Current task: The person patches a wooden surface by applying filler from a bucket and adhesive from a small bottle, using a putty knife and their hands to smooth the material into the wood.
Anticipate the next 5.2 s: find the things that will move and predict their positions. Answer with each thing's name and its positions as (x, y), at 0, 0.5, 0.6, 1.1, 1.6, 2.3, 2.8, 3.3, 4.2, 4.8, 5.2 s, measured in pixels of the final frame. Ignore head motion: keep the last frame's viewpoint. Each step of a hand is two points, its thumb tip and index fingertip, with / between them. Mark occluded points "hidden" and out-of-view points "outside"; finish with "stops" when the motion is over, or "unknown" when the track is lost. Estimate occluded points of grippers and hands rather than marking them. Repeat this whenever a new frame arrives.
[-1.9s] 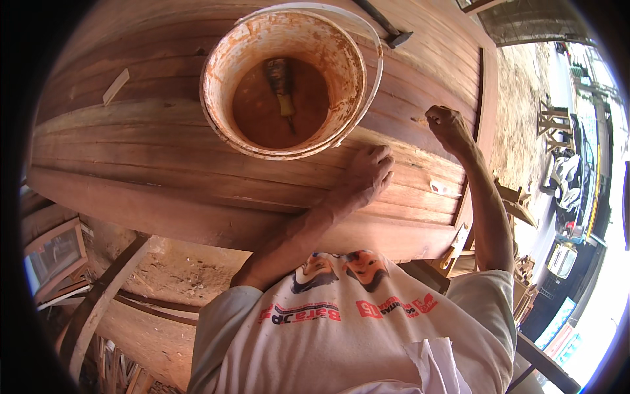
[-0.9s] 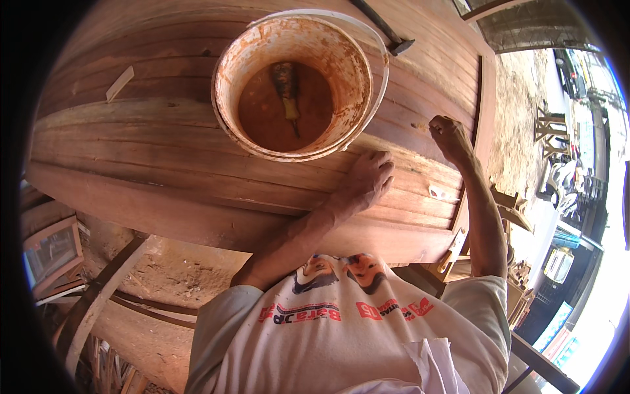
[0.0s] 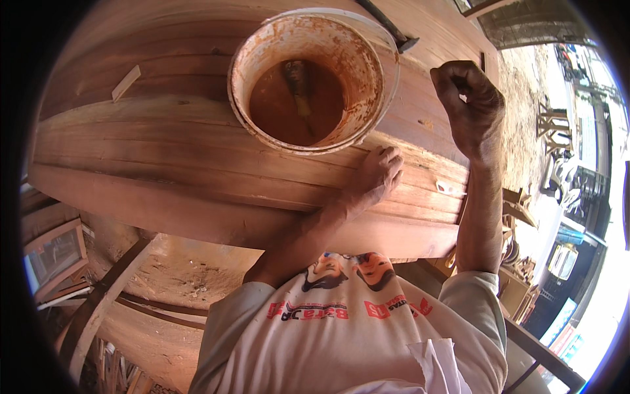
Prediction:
metal putty knife with wooden handle: (452, 256) (452, 256) (452, 256) (461, 235) (479, 197) (467, 154) (447, 137) (447, 136) (448, 135) (455, 130) (446, 124)
left hand: (400, 174)/(401, 162) (396, 160)/(395, 148) (394, 139)/(391, 127) (364, 88)/(360, 73) (363, 89)/(360, 74) (367, 91)/(364, 75) stops
right hand: (433, 78)/(434, 65) (475, 220)/(482, 215) (458, 229)/(469, 222) (448, 238)/(461, 231) (467, 210)/(473, 196) (457, 162)/(456, 150) (441, 148)/(437, 135) (441, 146)/(436, 134) (442, 145)/(437, 134) (448, 139)/(444, 129) (440, 132)/(435, 122)

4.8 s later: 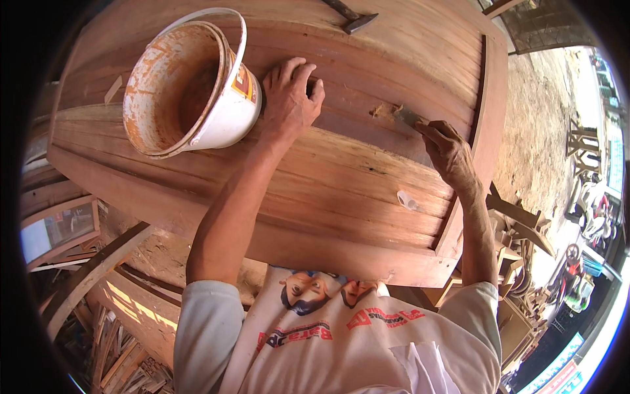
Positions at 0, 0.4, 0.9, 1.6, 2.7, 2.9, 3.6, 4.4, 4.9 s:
metal putty knife with wooden handle: (416, 122) (398, 113) (404, 118) (436, 147) (438, 164) (435, 161) (399, 122) (402, 133) (400, 165)
left hand: (318, 84)/(313, 67) (318, 84)/(311, 67) (317, 83)/(311, 66) (318, 82)/(311, 66) (316, 79)/(310, 63) (315, 79)/(309, 63) (354, 130)/(353, 103) (348, 143)/(348, 117) (352, 157)/(351, 132)
right hand: (424, 138)/(417, 125) (410, 129)/(402, 116) (415, 131)/(408, 119) (442, 162)/(441, 148) (440, 179)/(440, 166) (438, 176)/(438, 164) (409, 134)/(403, 124) (412, 147)/(407, 136) (409, 178)/(406, 162)

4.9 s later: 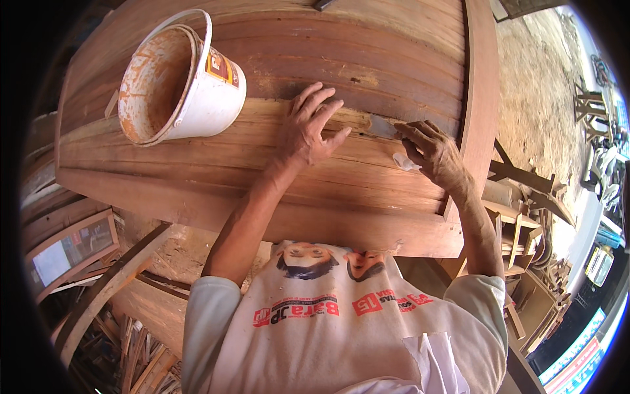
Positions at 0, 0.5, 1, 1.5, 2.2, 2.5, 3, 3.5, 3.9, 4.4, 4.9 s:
metal putty knife with wooden handle: (394, 129) (389, 129) (394, 127) (390, 135) (385, 135) (412, 128) (440, 131) (453, 136) (454, 134) (445, 134) (436, 127)
small thin wood strip: (111, 103) (111, 103) (111, 103) (111, 103) (111, 103) (111, 103) (111, 103) (111, 103) (112, 133) (118, 173) (326, 141)
left hand: (344, 127)/(339, 102) (350, 135)/(342, 108) (350, 135)/(342, 108) (347, 126)/(341, 107) (346, 127)/(340, 107) (355, 133)/(345, 106) (357, 132)/(345, 115) (132, 138)/(128, 135) (121, 105)/(114, 98) (114, 170)/(112, 168) (312, 147)/(319, 136)
right hand: (406, 142)/(399, 124) (403, 144)/(395, 125) (405, 141)/(399, 123) (403, 145)/(399, 133) (400, 146)/(397, 134) (421, 139)/(421, 127) (441, 144)/(444, 132) (450, 146)/(457, 136) (451, 147)/(456, 138) (444, 146)/(451, 137) (438, 142)/(444, 133)

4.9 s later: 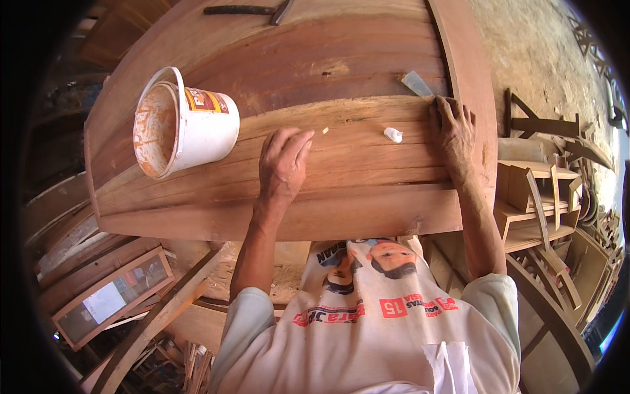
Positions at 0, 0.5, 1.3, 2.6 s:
metal putty knife with wooden handle: (427, 94) (426, 99) (432, 106) (435, 104)
small thin wood strip: (313, 136) (340, 125) (352, 129) (356, 128)
left hand: (307, 145)/(310, 133) (336, 133)/(344, 123) (333, 145)/(335, 127) (340, 140)/(345, 129)

